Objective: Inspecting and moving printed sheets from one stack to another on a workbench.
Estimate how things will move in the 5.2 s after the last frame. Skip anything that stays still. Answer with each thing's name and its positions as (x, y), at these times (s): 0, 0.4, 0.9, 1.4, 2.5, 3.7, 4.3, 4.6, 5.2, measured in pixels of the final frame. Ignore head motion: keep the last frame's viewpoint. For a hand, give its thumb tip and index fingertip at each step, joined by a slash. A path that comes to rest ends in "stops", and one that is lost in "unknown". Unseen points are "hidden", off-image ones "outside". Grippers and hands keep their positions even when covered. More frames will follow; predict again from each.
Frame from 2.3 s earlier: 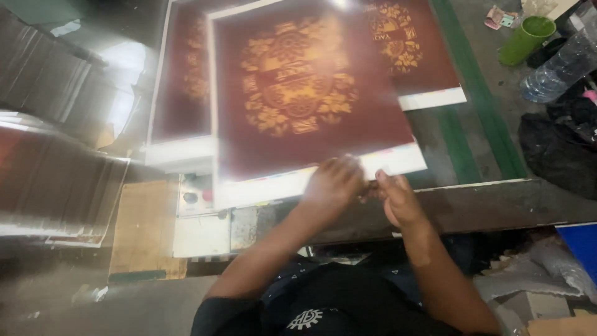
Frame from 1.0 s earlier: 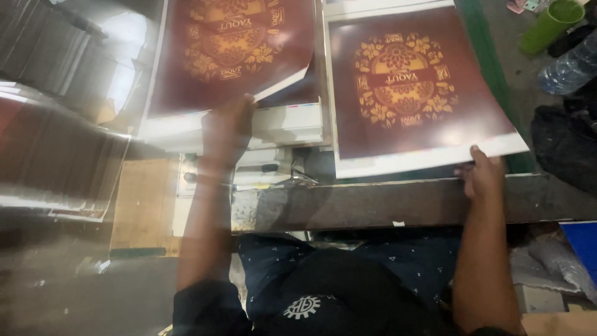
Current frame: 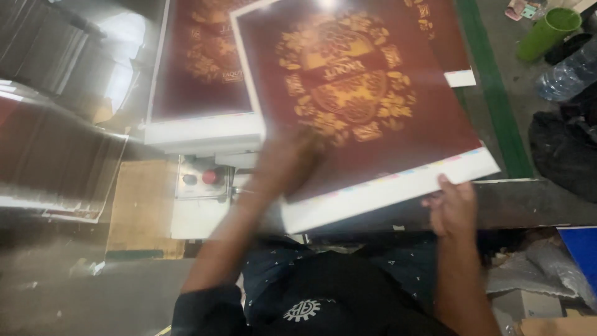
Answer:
maroon and gold printed sheet: (347, 84) (415, 111) (409, 116) (401, 67) (401, 67) hidden hidden hidden hidden
maroon and gold printed sheet: (205, 47) (205, 47) (238, 41) (252, 55) (401, 94) (400, 58) (400, 58) hidden hidden
maroon and gold printed sheet: hidden hidden hidden hidden (235, 38) (242, 35) (339, 82) (395, 101) (410, 116)
maroon and gold printed sheet: hidden hidden hidden hidden hidden hidden (205, 45) (205, 45) (236, 37)
left hand: (318, 147)/(320, 132) (269, 138)/(255, 116) (247, 105)/(247, 103) (286, 140)/(282, 135) (277, 132)/(256, 103) (256, 113)/(258, 113) (335, 162)/(326, 154) (275, 142)/(262, 106) (243, 105)/(243, 99)
right hand: (438, 175)/(440, 163) (502, 213)/(507, 202) (484, 198)/(492, 187) (465, 166)/(480, 159) (478, 198)/(479, 190) (438, 172)/(442, 162) (430, 178)/(431, 164) (480, 203)/(485, 191) (475, 207)/(481, 199)

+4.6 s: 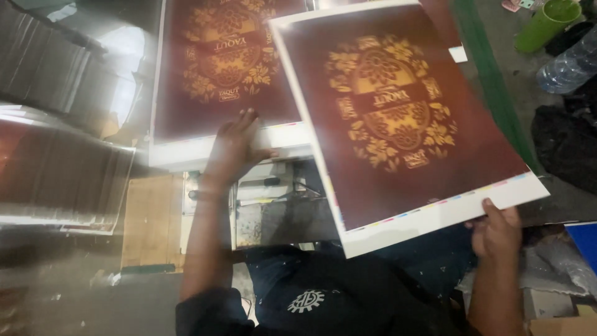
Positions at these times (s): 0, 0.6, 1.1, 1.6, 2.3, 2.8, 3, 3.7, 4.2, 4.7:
maroon and gold printed sheet: (390, 107) (406, 120) (397, 72) (397, 72) (397, 72) hidden hidden hidden hidden hidden
maroon and gold printed sheet: (231, 54) (227, 55) (251, 75) (307, 86) (410, 123) (407, 119) (399, 95) (416, 45) stops
maroon and gold printed sheet: hidden hidden hidden (187, 64) (187, 64) (229, 58) (243, 71) (295, 100) (379, 107) (417, 135)
maroon and gold printed sheet: hidden hidden hidden hidden hidden hidden hidden (180, 69) (180, 69) (230, 58)
left hand: (274, 153)/(258, 117) (239, 120)/(238, 113) (301, 159)/(297, 155) (383, 200)/(377, 183) (277, 149)/(262, 119) (255, 127)/(256, 127) (280, 148)/(280, 142) (379, 215)/(378, 197) (275, 146)/(264, 118) (260, 130)/(260, 123)
right hand: (485, 200)/(490, 187) (481, 203)/(486, 194) (462, 163)/(475, 153) (400, 176)/(393, 170) (503, 215)/(507, 204) (479, 200)/(484, 188) (469, 164)/(472, 154) (390, 194)/(383, 194) (483, 199)/(485, 187) (507, 224)/(506, 218)

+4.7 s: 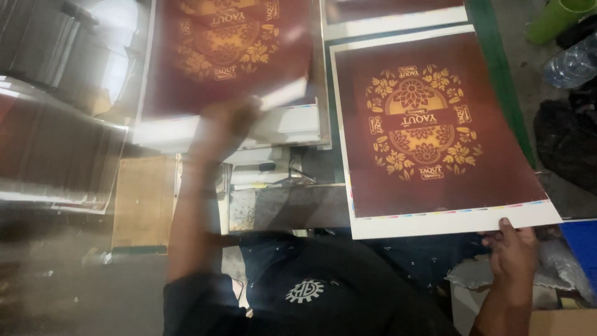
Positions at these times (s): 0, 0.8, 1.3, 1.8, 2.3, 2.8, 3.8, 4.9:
maroon and gold printed sheet: (422, 125) (401, 54) (401, 54) (401, 54) hidden hidden hidden hidden
maroon and gold printed sheet: (229, 33) (258, 65) (318, 88) (417, 103) (414, 118) (404, 62) (438, 13) hidden
maroon and gold printed sheet: hidden hidden (177, 52) (177, 52) (221, 33) (237, 61) (373, 93) (398, 77)
maroon and gold printed sheet: hidden hidden hidden hidden hidden hidden (210, 37) (243, 55)
left hand: (258, 112)/(258, 106) (328, 178)/(316, 172) (358, 186)/(350, 166) (275, 134)/(260, 101) (251, 105)/(250, 112) (296, 145)/(292, 143) (267, 122)/(260, 107) (287, 135)/(284, 132)
right hand: (503, 219)/(502, 213) (441, 172)/(443, 160) (424, 177)/(420, 166) (501, 204)/(507, 190) (493, 206)/(497, 197) (475, 144)/(476, 138) (476, 188)/(476, 179) (473, 148)/(475, 140)

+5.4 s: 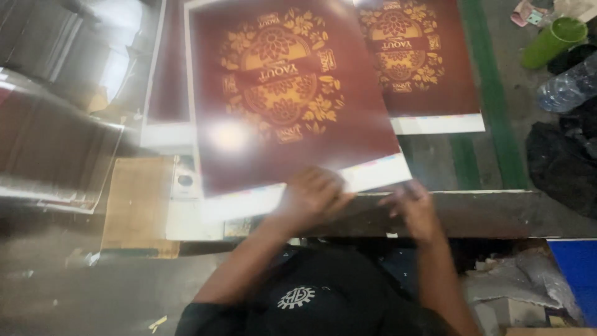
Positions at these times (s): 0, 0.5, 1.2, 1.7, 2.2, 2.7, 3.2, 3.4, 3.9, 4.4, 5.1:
maroon and gold printed sheet: (282, 79) (349, 89) (421, 131) (403, 86) (423, 45) (423, 45) (423, 45) (423, 45) hidden hidden hidden
maroon and gold printed sheet: (170, 56) (170, 56) (234, 44) (245, 72) (289, 96) (344, 100) (413, 132) (413, 135) (402, 82) (400, 10) (400, 10)
maroon and gold printed sheet: hidden hidden hidden hidden (178, 60) (178, 60) (178, 60) (233, 47) (239, 62) (277, 97) (399, 109)
left hand: (350, 196)/(340, 187) (300, 149)/(298, 146) (246, 109)/(245, 108) (280, 151)/(281, 143) (354, 209)/(349, 203) (287, 144)/(289, 138) (274, 140)/(260, 117) (256, 117)/(257, 117) (284, 143)/(280, 141) (368, 210)/(359, 198) (275, 145)/(262, 113)
right hand: (398, 188)/(396, 171) (456, 187)/(456, 178) (494, 227)/(497, 216) (468, 162)/(470, 154) (380, 204)/(372, 192) (443, 195)/(445, 182) (490, 230)/(493, 219) (486, 230)/(488, 219) (466, 160)/(465, 155) (374, 217)/(368, 200) (483, 213)/(484, 204)

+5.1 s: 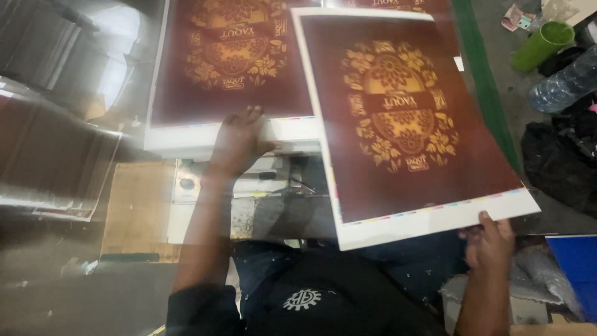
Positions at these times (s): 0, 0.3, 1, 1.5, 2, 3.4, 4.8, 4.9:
maroon and gold printed sheet: (399, 110) (414, 133) (400, 83) (400, 83) (400, 83) hidden hidden hidden
maroon and gold printed sheet: (237, 39) (237, 39) (258, 68) (302, 96) (396, 110) (410, 67) hidden hidden
maroon and gold printed sheet: hidden hidden hidden (183, 58) (183, 58) (298, 82) (411, 126) (410, 120)
maroon and gold printed sheet: hidden hidden hidden hidden hidden (184, 47) (246, 44) (252, 58)
left hand: (277, 149)/(265, 117) (271, 139)/(262, 138) (296, 161)/(287, 167) (373, 219)/(366, 205) (274, 143)/(261, 111) (354, 201)/(345, 196) (247, 131)/(251, 129) (257, 147)/(263, 139)
right hand: (482, 213)/(483, 203) (491, 229)/(493, 219) (459, 170)/(460, 162) (381, 202)/(372, 201) (482, 212)/(486, 200) (390, 203)/(388, 187) (471, 223)/(476, 214) (468, 209)/(474, 200)

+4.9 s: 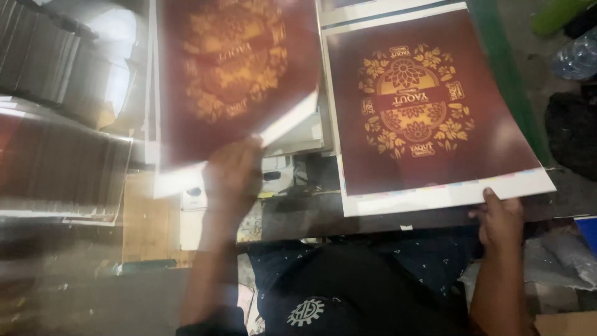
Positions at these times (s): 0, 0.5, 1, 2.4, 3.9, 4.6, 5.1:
maroon and gold printed sheet: (414, 105) (415, 57) (415, 57) hidden hidden hidden hidden
maroon and gold printed sheet: (235, 58) (260, 78) (315, 82) (411, 78) (392, 4) hidden hidden
maroon and gold printed sheet: hidden (180, 51) (180, 51) (248, 75) (419, 113) (408, 76) (423, 33)
maroon and gold printed sheet: hidden hidden hidden hidden (227, 41) (234, 49) (282, 83)
left hand: (253, 149)/(258, 141) (316, 181)/(311, 177) (343, 185)/(343, 172) (286, 150)/(285, 147) (271, 146)/(257, 115) (256, 129)/(258, 133) (372, 193)/(358, 192)
right hand: (486, 190)/(492, 180) (453, 174)/(455, 161) (414, 175)/(411, 167) (473, 154)/(476, 145) (512, 210)/(516, 199) (486, 152)/(488, 143) (391, 196)/(381, 183)

